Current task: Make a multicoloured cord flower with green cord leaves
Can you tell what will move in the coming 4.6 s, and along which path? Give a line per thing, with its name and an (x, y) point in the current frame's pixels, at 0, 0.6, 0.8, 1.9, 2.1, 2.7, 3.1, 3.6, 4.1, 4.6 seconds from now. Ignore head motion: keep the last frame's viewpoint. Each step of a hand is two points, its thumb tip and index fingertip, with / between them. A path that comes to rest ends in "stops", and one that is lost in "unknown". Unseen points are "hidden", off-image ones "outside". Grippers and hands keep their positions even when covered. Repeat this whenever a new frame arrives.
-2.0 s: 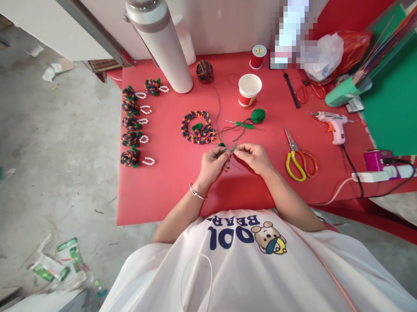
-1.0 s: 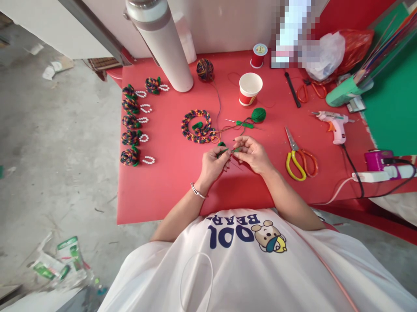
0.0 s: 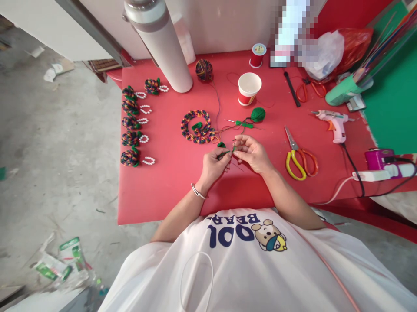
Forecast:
left hand: (235, 153)/(231, 155) (233, 151)/(231, 156) (230, 149)/(229, 155) (228, 150)/(228, 154) (231, 150)/(230, 153) (230, 150)/(229, 154) (231, 150)/(229, 154) (231, 148)/(228, 152) (228, 144)/(224, 149) (229, 146)/(226, 152)
right hand: (234, 153)/(236, 138) (233, 154)/(236, 139) (232, 155)/(234, 140) (227, 150)/(232, 155) (231, 149)/(232, 152) (233, 151)/(236, 153) (232, 149)/(235, 151) (232, 147)/(234, 152) (231, 156)/(233, 163) (242, 137)/(242, 141)

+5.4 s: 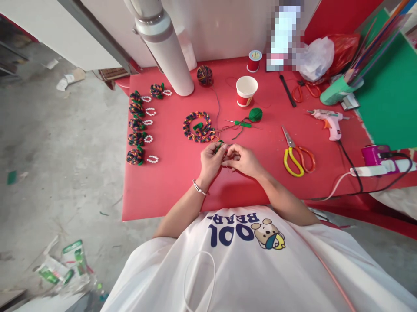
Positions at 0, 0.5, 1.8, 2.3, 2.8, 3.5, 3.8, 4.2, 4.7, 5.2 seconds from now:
small green cord piece with needle and thread: (225, 153) (224, 150) (228, 149) (229, 149) (226, 147) (228, 147) (233, 147) (231, 145) (230, 146) (229, 149)
left hand: (229, 145)/(225, 147) (224, 140)/(225, 143) (230, 149)/(229, 154) (230, 150)/(229, 155) (230, 147)/(228, 153) (226, 145)/(225, 156) (228, 145)/(228, 151) (228, 146)/(227, 148) (230, 147)/(226, 150) (230, 148)/(228, 155)
right hand: (220, 165)/(229, 157) (222, 160)/(227, 157) (251, 153)/(243, 152) unknown

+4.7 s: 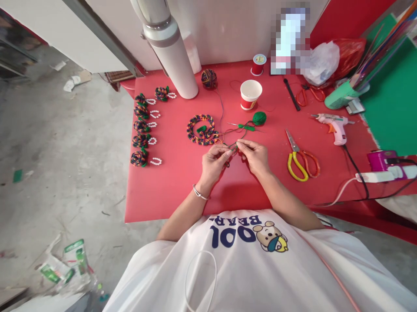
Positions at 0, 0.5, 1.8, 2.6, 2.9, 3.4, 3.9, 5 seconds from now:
scissors with yellow and red handles: (298, 159) (298, 159) (243, 151) (243, 150) (247, 150) (250, 149) (249, 173) (277, 190)
small green cord piece with needle and thread: (234, 149) (233, 152) (232, 152) (230, 153) (231, 154) (232, 154) (227, 152) (254, 166)
left hand: (234, 151)/(229, 153) (235, 152)/(232, 158) (233, 154)/(235, 155) (229, 150)/(230, 154) (230, 151)/(231, 154) (234, 155)/(232, 159) (228, 151)/(228, 153) (262, 167)/(253, 167)
right hand: (236, 142)/(236, 140) (262, 154)/(264, 146) (229, 154)/(241, 139) (229, 156)/(239, 139) (231, 155)/(241, 137) (235, 153)/(244, 136) (242, 176)/(245, 152) (263, 188)/(266, 174)

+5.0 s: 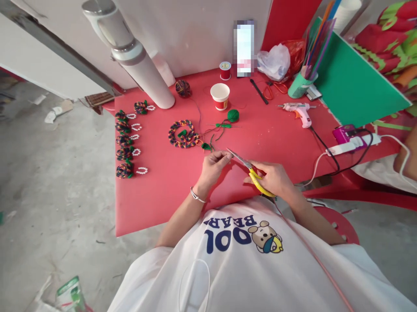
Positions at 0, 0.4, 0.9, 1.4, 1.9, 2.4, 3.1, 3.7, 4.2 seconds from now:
scissors with yellow and red handles: (253, 172) (259, 174) (262, 171) (260, 172) (260, 171) (262, 172) (261, 172) (262, 171) (265, 169)
small green cord piece with needle and thread: (230, 156) (237, 155) (243, 155) stops
left hand: (235, 154)/(232, 158) (243, 155)/(238, 158) (247, 154)/(241, 158) stops
right hand: (245, 176)/(247, 164) (252, 181)/(252, 160) (257, 174)/(255, 162) (253, 179)/(251, 160) (255, 176)/(252, 160) (254, 179)/(251, 160) (256, 175)/(254, 159) (255, 177)/(252, 160) (259, 171)/(258, 161)

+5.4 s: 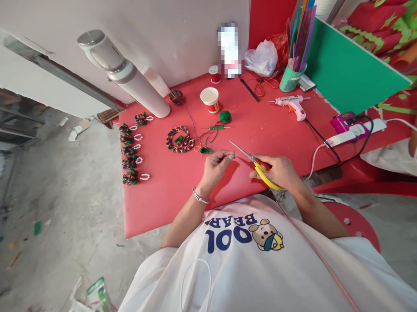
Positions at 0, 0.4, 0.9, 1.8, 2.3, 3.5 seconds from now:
scissors with yellow and red handles: (257, 166) (258, 165) (261, 163) (277, 146) stops
small green cord piece with needle and thread: (233, 156) (233, 156) (234, 157) (229, 156) (218, 154) (209, 153)
left hand: (236, 154)/(234, 158) (237, 155)/(234, 159) (236, 155)/(234, 159) (231, 154)/(229, 158) (216, 155)/(219, 158) (209, 151)/(213, 155)
right hand: (251, 170)/(251, 158) (250, 170)/(251, 157) (251, 169)/(252, 155) (245, 156)/(246, 143) (223, 141)/(225, 147) (250, 133)/(249, 131)

